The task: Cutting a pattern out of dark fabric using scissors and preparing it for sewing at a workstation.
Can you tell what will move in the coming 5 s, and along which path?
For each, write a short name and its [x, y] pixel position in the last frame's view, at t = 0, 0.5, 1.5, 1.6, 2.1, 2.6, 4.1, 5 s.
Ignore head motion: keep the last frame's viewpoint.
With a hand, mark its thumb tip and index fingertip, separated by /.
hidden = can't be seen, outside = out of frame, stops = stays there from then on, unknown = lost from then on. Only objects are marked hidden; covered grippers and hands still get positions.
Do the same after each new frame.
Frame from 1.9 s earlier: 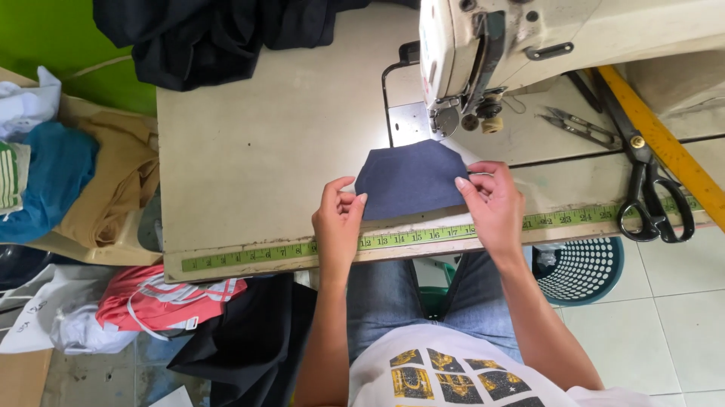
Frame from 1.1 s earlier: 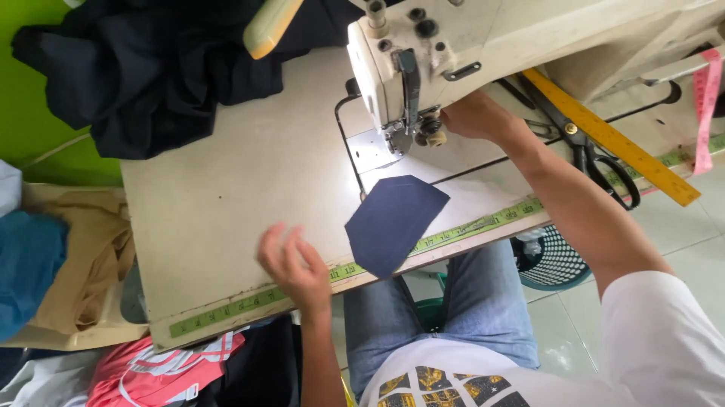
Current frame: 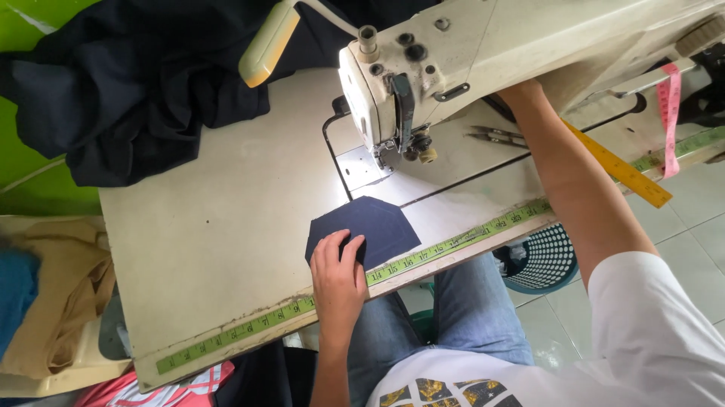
navy fabric piece with clipped corners: [364, 232] [365, 236] [367, 239] [368, 240] [367, 241] [353, 255] [320, 295] [344, 297]
navy fabric cutout: hidden hidden hidden hidden hidden [432, 220] [391, 252] [379, 245]
stack of dark fabric cutouts: hidden hidden hidden hidden [498, 144] [464, 204] [492, 153] [492, 153]
left hand: [351, 260]/[362, 241] [354, 263]/[364, 242] [354, 266]/[365, 246] [354, 267]/[365, 247] [359, 267]/[366, 247] [438, 243]/[428, 209] [354, 261]/[346, 242] [361, 275]/[367, 242]
right hand: [476, 151]/[475, 141] [478, 157]/[477, 150] [471, 96]/[469, 88] [485, 95]/[483, 87] [535, 165]/[535, 157] [490, 241]/[479, 224] [414, 256]/[410, 241] [390, 229]/[387, 209]

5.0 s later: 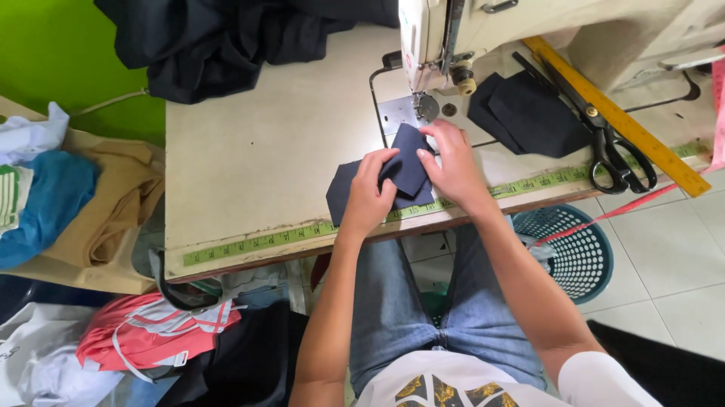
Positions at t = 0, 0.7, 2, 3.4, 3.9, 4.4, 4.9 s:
navy fabric piece with clipped corners: [368, 192] [357, 181] [347, 189] hidden [348, 153] [358, 154] [394, 163]
navy fabric cutout: [408, 161] [400, 165] [377, 165] [371, 175] [348, 152] [358, 154] [394, 163]
left hand: [386, 183]/[398, 150] [374, 163]/[374, 136] [349, 220]/[343, 204] [374, 210]/[368, 194] [348, 179]/[344, 172] [349, 153]/[346, 141] [382, 160]/[372, 161]
right hand: [421, 151]/[421, 131] [398, 147]/[396, 115] [363, 140]/[361, 135] [395, 135]/[391, 127] [490, 143]/[486, 137] [394, 165]/[389, 156] [430, 146]/[429, 128]

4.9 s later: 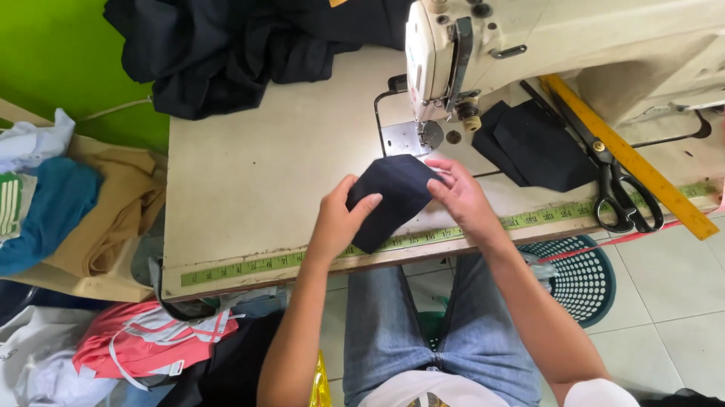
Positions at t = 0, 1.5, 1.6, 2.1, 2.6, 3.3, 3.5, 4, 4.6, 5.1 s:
navy fabric piece with clipped corners: [391, 199] [423, 251] [423, 250] [414, 227] [406, 216] [402, 216] [402, 217] [378, 210] [346, 201] [347, 204]
navy fabric cutout: [391, 197] [423, 249] [423, 248] [414, 227] [406, 216] [402, 216] [402, 217] [378, 208] [346, 199] [347, 202]
large black tailor scissors: [602, 154] [602, 154] [602, 154] [602, 154] [599, 156] [621, 171] [650, 205] [491, 225] [434, 173] [429, 172]
left hand: [379, 195]/[369, 193] [408, 230]/[410, 217] [407, 228]/[409, 218] [425, 237]/[430, 222] [414, 223]/[414, 209] [397, 192]/[382, 170] [396, 188]/[383, 182] [360, 186]/[348, 190] [323, 186]/[313, 188] [304, 191]/[302, 195]
right hand: [428, 182]/[428, 162] [442, 222]/[438, 227] [444, 224]/[440, 229] [417, 190]/[420, 193] [604, 208]/[613, 196] [646, 222]/[652, 206] [677, 266]/[675, 246] [504, 272]/[521, 261] [452, 205]/[452, 192] [398, 202]/[402, 196]

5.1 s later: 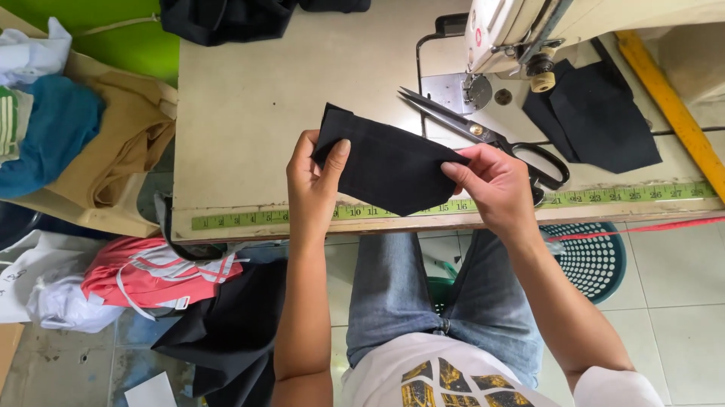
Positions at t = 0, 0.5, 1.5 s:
navy fabric piece with clipped corners: [389, 162] [398, 163] [440, 181]
navy fabric cutout: [389, 159] [398, 161] [440, 179]
left hand: [343, 141]/[340, 146] [342, 138]/[347, 148] [387, 188]/[399, 186]
right hand: [444, 167]/[449, 159] [463, 161]/[459, 160] [490, 158]/[483, 155]

